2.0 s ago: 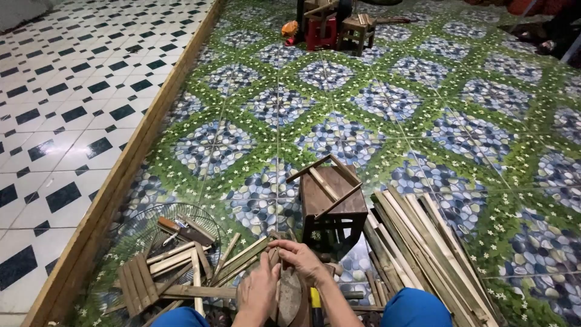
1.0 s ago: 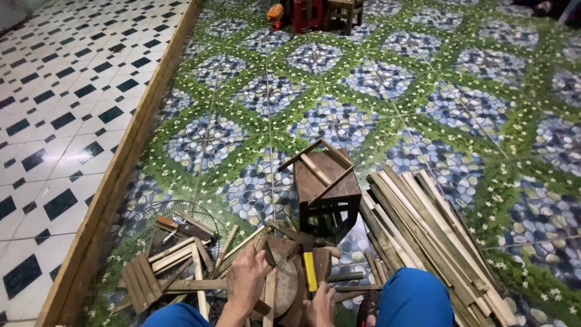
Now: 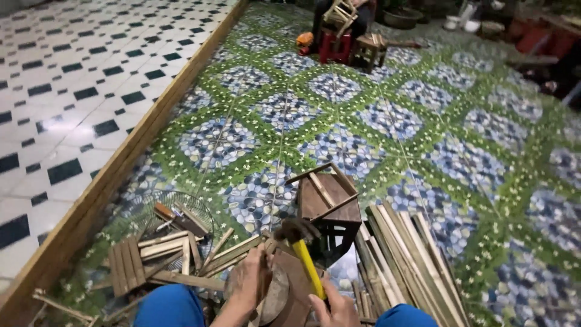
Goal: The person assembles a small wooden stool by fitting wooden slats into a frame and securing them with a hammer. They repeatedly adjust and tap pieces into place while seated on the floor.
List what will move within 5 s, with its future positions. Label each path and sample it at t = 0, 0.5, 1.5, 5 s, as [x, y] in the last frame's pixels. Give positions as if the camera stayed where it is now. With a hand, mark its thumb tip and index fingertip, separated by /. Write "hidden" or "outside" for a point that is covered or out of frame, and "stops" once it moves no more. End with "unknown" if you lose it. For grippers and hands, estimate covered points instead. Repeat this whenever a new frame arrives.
bamboo stool side frame: [265, 277] [265, 270] [266, 267] [242, 236]
yellow-handled hammer: [305, 254] [294, 239] [298, 238] hidden
left hand: [272, 258]/[269, 254] [269, 257]/[263, 245] [275, 255]/[273, 261] [205, 219]/[206, 214]
right hand: [312, 292]/[312, 280] [307, 278]/[310, 264] [309, 274]/[312, 261] unknown

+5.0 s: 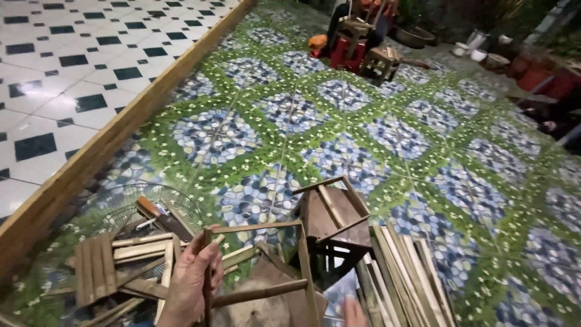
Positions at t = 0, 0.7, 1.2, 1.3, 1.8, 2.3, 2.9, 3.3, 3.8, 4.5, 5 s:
bamboo stool side frame: [258, 268] [319, 267] [314, 262] [314, 263] [313, 264] [295, 279] [297, 284] [298, 284] [293, 284] [290, 283] [287, 284]
left hand: [215, 242]/[216, 235] [282, 275]/[284, 282] [282, 276]/[279, 283] [283, 275]/[281, 285] [273, 265]/[278, 264] [255, 275]/[255, 268] [281, 285]/[288, 298] [278, 297]/[285, 296] [275, 303]/[284, 296] [277, 292]/[285, 292] [252, 274]/[242, 245]

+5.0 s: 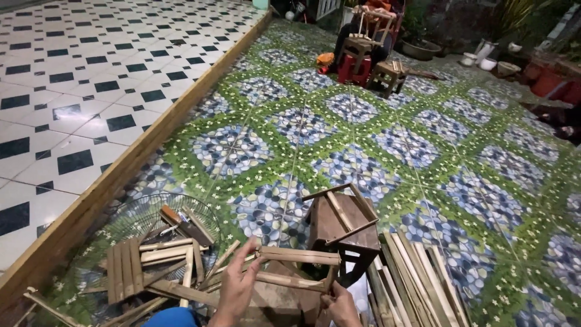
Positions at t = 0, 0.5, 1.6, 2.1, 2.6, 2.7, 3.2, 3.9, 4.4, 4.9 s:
bamboo stool side frame: [292, 274] [282, 281] hidden [285, 303] [285, 303] [285, 303] [285, 303] [278, 299] [322, 254] [317, 270]
bamboo stool side frame: [341, 212] [341, 212] [341, 212] [341, 212] [342, 218] [343, 221] [294, 301] [257, 289] [266, 299] [268, 315]
left hand: [260, 259]/[252, 235] [250, 249]/[254, 249] unknown
right hand: [326, 297]/[319, 284] [319, 304]/[318, 302] unknown

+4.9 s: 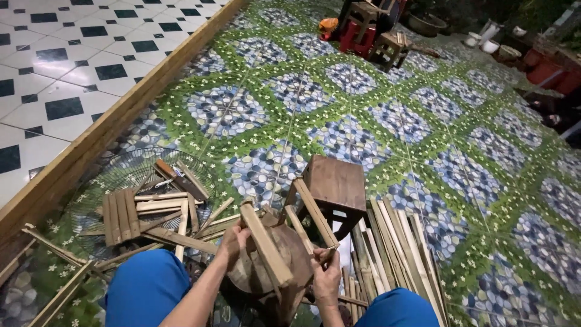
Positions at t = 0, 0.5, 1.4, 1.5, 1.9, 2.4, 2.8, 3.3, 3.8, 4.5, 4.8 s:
bamboo stool side frame: [309, 225] [310, 225] [311, 226] [310, 226] [315, 225] [315, 224] [315, 225] [310, 226] [311, 226] [322, 233] [300, 241]
bamboo stool side frame: [265, 254] [248, 253] [253, 252] [254, 251] [263, 260] [261, 254] [262, 257] [256, 254] [257, 248] [262, 267] [262, 270]
left hand: [253, 229]/[256, 225] [239, 228]/[242, 224] [241, 228]/[243, 220] [242, 227]/[244, 220] [248, 230]/[252, 223] [243, 228]/[248, 223] [242, 227]/[247, 220] [237, 229]/[241, 222] [234, 227]/[237, 223] [232, 254]/[231, 252] [228, 237]/[229, 235]
right hand: [314, 259]/[319, 254] [320, 259]/[323, 254] [318, 258]/[322, 250] [317, 259]/[322, 250] [318, 259]/[323, 251] [318, 259]/[323, 253] [317, 259]/[322, 252] [317, 259]/[322, 252] [318, 257]/[323, 251] [345, 260]/[351, 253] [328, 265]/[333, 260]

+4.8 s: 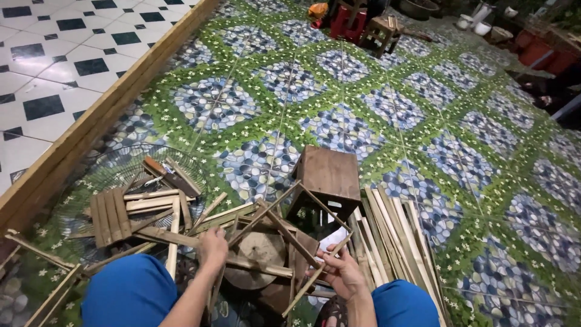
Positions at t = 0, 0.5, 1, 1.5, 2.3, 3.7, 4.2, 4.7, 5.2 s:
bamboo stool side frame: [295, 232] [286, 238] [282, 237] [269, 248] [275, 239] [278, 233] [254, 206] [240, 204] [232, 202]
short greenish bamboo slat: hidden hidden hidden hidden hidden hidden [320, 262] [337, 261] [347, 261]
left hand: [221, 232]/[223, 230] [254, 233]/[253, 241] [253, 239]/[254, 235] [248, 236]/[243, 226] [254, 247]/[257, 233] [252, 233]/[251, 236] [223, 208]/[224, 211] unknown
right hand: [323, 255]/[329, 249] [321, 245]/[318, 237] [324, 238]/[318, 233] [313, 239]/[306, 231] [318, 232]/[312, 224] [319, 233]/[320, 221] [360, 230]/[358, 226] [316, 285]/[314, 275] [358, 268]/[354, 267]

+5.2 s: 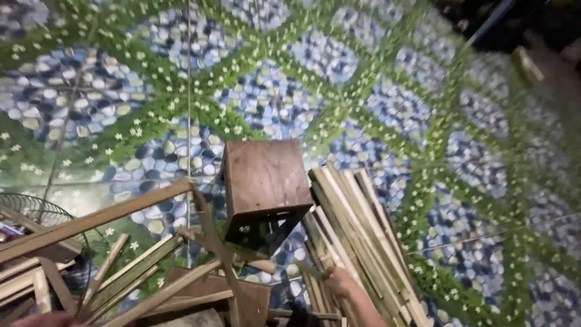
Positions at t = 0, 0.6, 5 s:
bamboo stool side frame: [136, 263] [157, 289] hidden
short greenish bamboo slat: [313, 272] [308, 273] [261, 279]
left hand: [35, 311]/[49, 309] [99, 314]/[110, 308] unknown
right hand: [327, 283]/[323, 279] [344, 322]/[325, 285] [329, 318]/[330, 314]

